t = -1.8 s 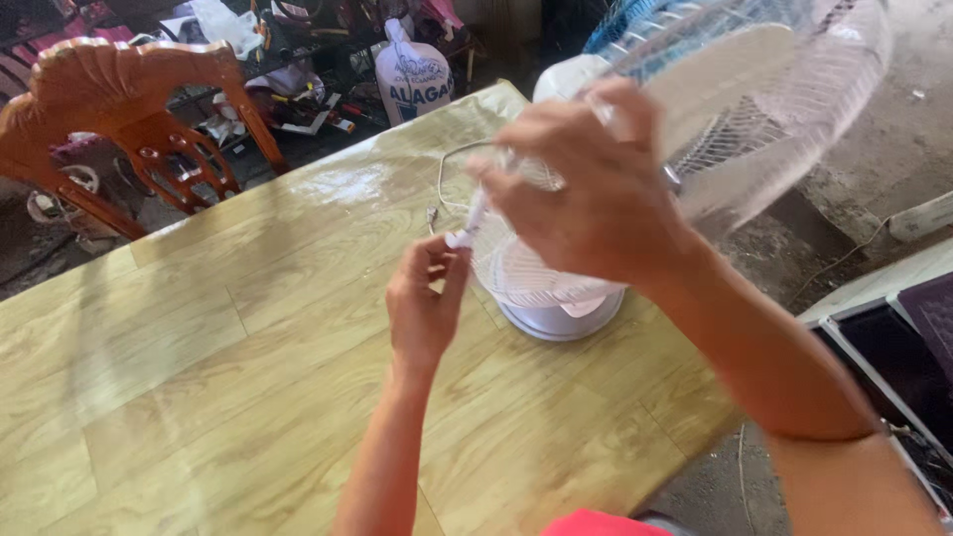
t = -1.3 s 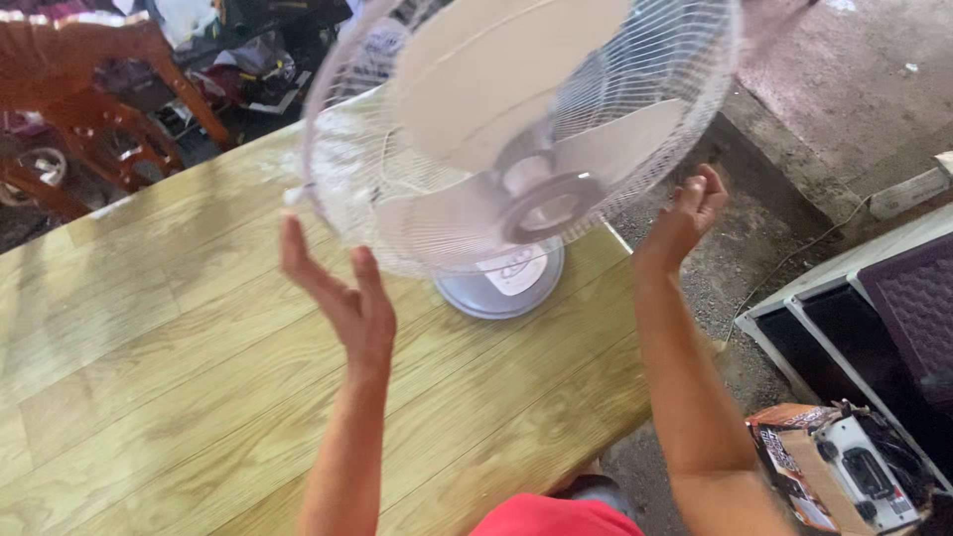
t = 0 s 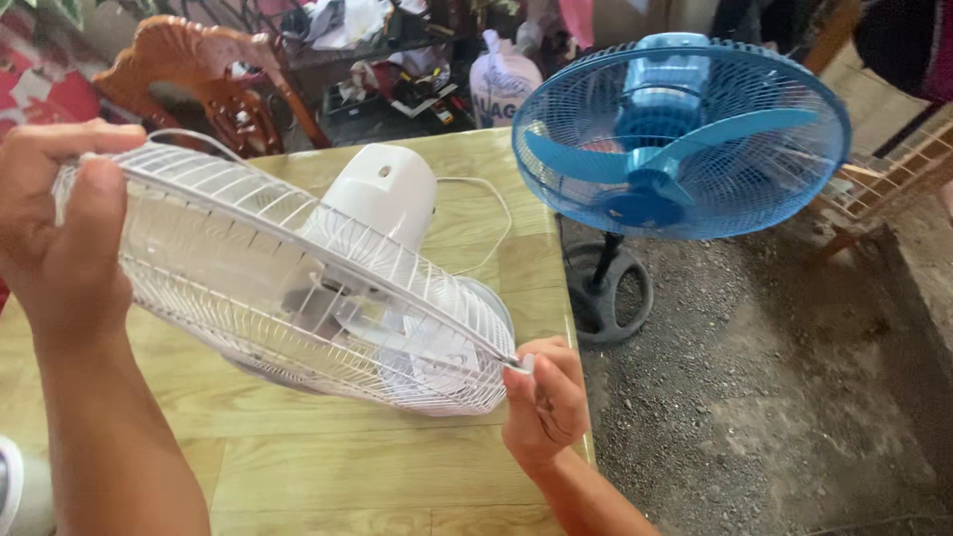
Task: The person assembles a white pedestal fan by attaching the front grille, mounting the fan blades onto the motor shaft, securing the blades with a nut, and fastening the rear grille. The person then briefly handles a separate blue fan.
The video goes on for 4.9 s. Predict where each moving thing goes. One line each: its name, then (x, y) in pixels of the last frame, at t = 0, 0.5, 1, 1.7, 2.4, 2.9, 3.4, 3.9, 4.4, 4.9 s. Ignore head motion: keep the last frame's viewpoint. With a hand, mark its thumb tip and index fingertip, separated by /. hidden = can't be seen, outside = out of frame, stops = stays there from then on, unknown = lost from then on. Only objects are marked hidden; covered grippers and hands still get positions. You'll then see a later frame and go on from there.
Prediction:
white table fan: (328, 283) (318, 289) (316, 287) (271, 272) (277, 254) (271, 249) (274, 274) (331, 231) (358, 259) (355, 256)
left hand: (111, 169)/(120, 155) (113, 176)/(121, 160) (119, 186)/(132, 160) (453, 322)/(446, 286) (451, 347)/(449, 311) (464, 331)/(448, 298) (470, 292)/(469, 264) (455, 431)/(461, 419) (401, 406)/(343, 376) (401, 390)/(347, 359)
right hand: (505, 373)/(540, 363) (511, 366)/(515, 345) (513, 369)/(503, 337) (530, 347)/(525, 330) (519, 339)/(518, 351) (512, 328)/(498, 330) (527, 314)/(521, 315) (534, 365)/(531, 345) (498, 382)/(487, 374) (488, 377)/(487, 357)

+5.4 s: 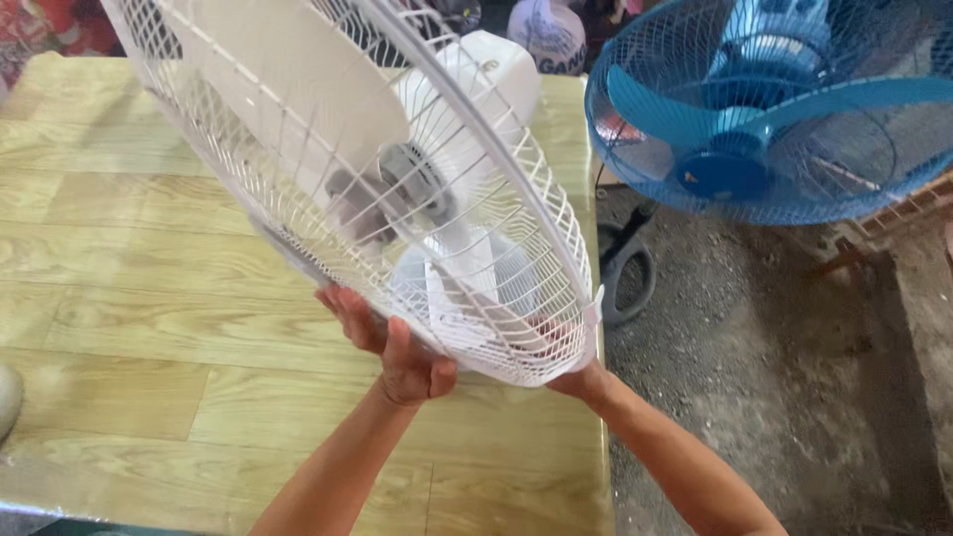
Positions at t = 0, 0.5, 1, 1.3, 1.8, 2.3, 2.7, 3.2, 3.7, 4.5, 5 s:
white table fan: (410, 186) (408, 204) (429, 211) (448, 179) outside (147, 96) (156, 32) (146, 47) (147, 85) (123, 86) (130, 101)
left hand: (446, 369)/(400, 320) (456, 385)/(399, 339) (485, 375)/(463, 335) (441, 367)/(449, 361) (106, 133)/(118, 101) (188, 132)/(190, 97) (180, 144)/(170, 123) (186, 148)/(170, 130) (183, 153)/(170, 137) (151, 153)/(169, 136) (180, 146)/(174, 130)
right hand: (519, 356)/(512, 332) (521, 351)/(513, 328) (544, 342)/(555, 315) (702, 344)/(718, 342) outside (86, 41)/(77, 25) (116, 85)/(109, 60) (105, 82)/(97, 62) (92, 70)/(94, 74) (71, 74)/(62, 55) (53, 47)/(58, 47)

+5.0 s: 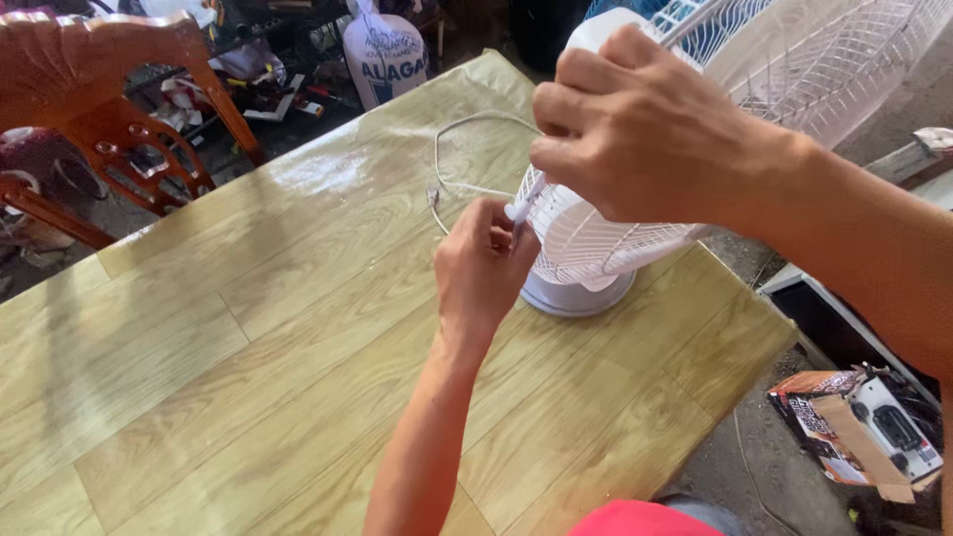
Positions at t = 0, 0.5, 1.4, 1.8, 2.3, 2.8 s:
white table fan: (685, 141) (690, 161) (684, 154) (692, 147) (695, 139) (711, 136)
left hand: (530, 224)/(509, 219) (519, 228)/(506, 220) (519, 227)/(509, 220) (478, 217)/(510, 225) (495, 211)/(504, 228) (486, 211)/(496, 219)
right hand: (544, 162)/(562, 155) (546, 174)/(543, 174) (538, 168)/(550, 166) (546, 170)/(555, 168) (537, 169)/(545, 165) (533, 170)/(535, 167)

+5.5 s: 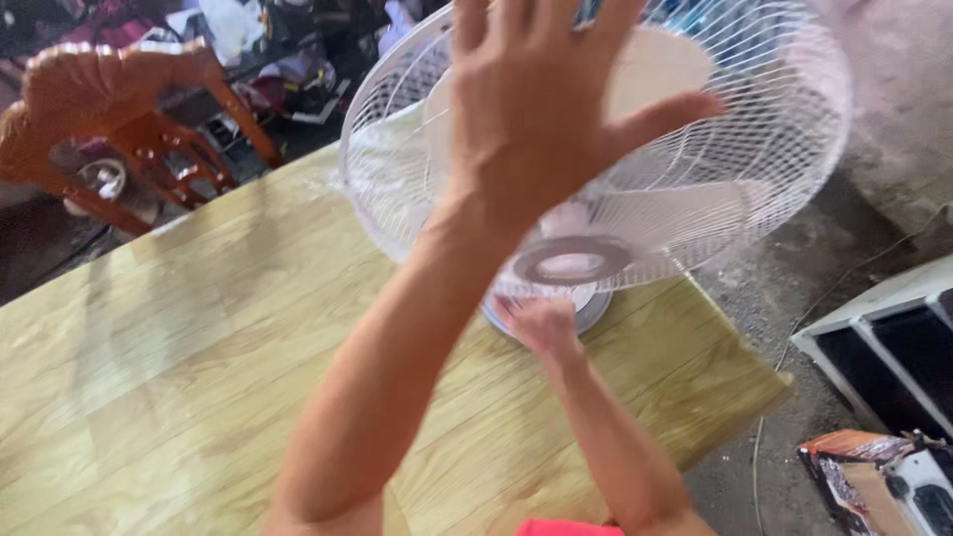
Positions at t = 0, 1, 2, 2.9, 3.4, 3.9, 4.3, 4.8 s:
white table fan: (596, 179) (560, 186) (549, 180) (684, 155) (664, 155) (631, 149) (622, 145) (624, 132)
left hand: (699, 120)/outside (359, 218)/(390, 212) (385, 255)/(404, 262) (746, 111)/(743, 63) (862, 26)/(788, 14) (880, 24)/(798, 30) (883, 3)/(796, 19) outside
right hand: (529, 299)/(526, 288) (334, 204)/(363, 137) (376, 259)/(393, 166) outside/(913, 15) (845, 92)/(791, 135) (795, 134)/(773, 165) (780, 123)/(773, 149) (783, 120)/(772, 148)

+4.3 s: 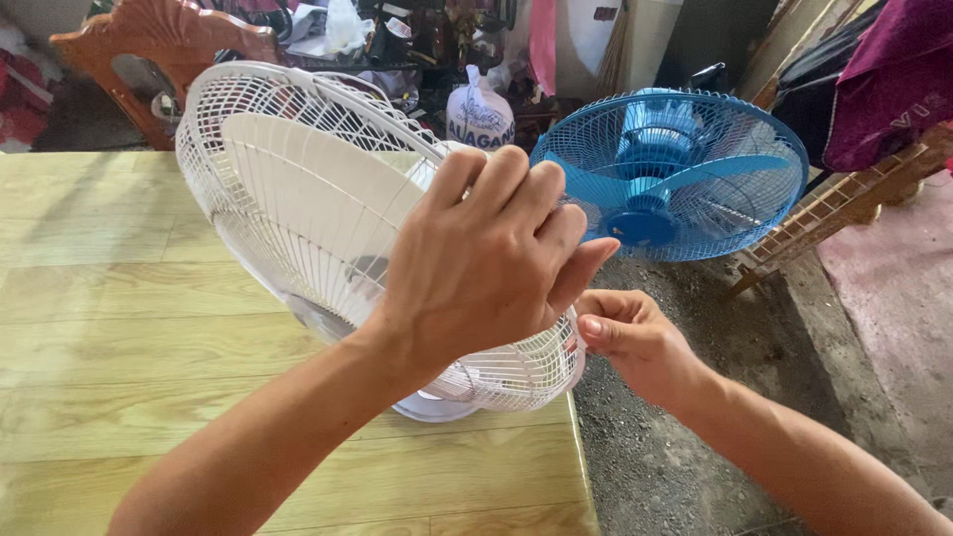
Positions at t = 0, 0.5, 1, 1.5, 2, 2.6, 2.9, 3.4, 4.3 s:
white table fan: (380, 261) (385, 251) (427, 236) (430, 241) (408, 240) (420, 234) (447, 246) (483, 255) (350, 180)
left hand: (607, 250)/(544, 226) (616, 245)/(557, 205) (293, 200)/(216, 111) (454, 371)/(368, 311) (461, 368)/(368, 324) (457, 365)/(378, 318) (271, 309)/(190, 263) (169, 246)/(194, 194) outside
right hand: (587, 317)/(590, 340) (590, 316)/(586, 338) (637, 286)/(628, 286) (548, 362)/(534, 342) (531, 358)/(501, 333) (534, 364)/(516, 334) (512, 352)/(486, 335) (461, 342)/(463, 333) (277, 257)/(287, 249)

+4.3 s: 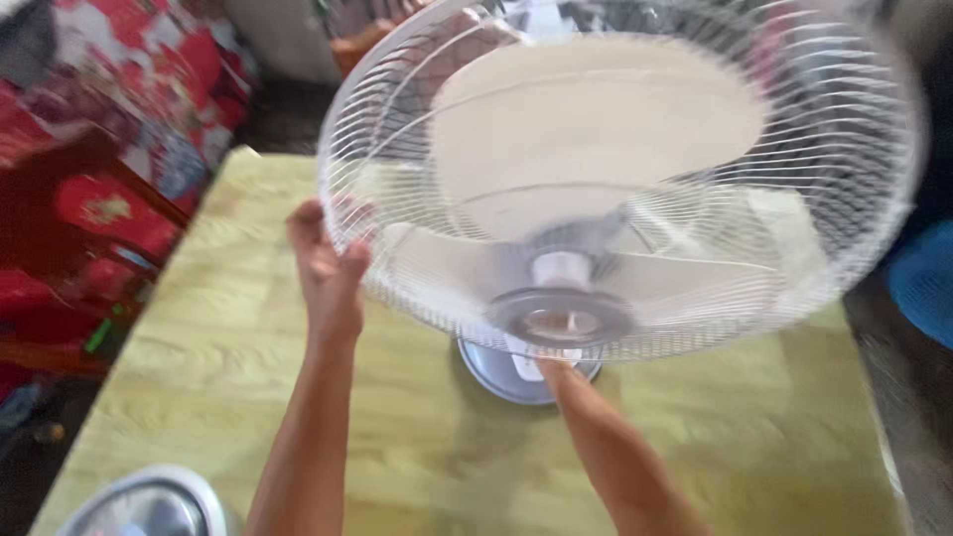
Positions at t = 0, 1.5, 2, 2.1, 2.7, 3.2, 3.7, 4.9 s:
white table fan: (588, 216) (446, 257) stops
blue pedestal fan: (926, 283) (926, 283) (926, 283) (926, 283) (926, 283) outside outside outside
left hand: (364, 249)/(322, 202) (541, 273)/(514, 228) (950, 348)/outside outside outside outside outside outside
right hand: (509, 297)/(515, 287) (769, 281)/(770, 268) outside outside outside outside outside outside

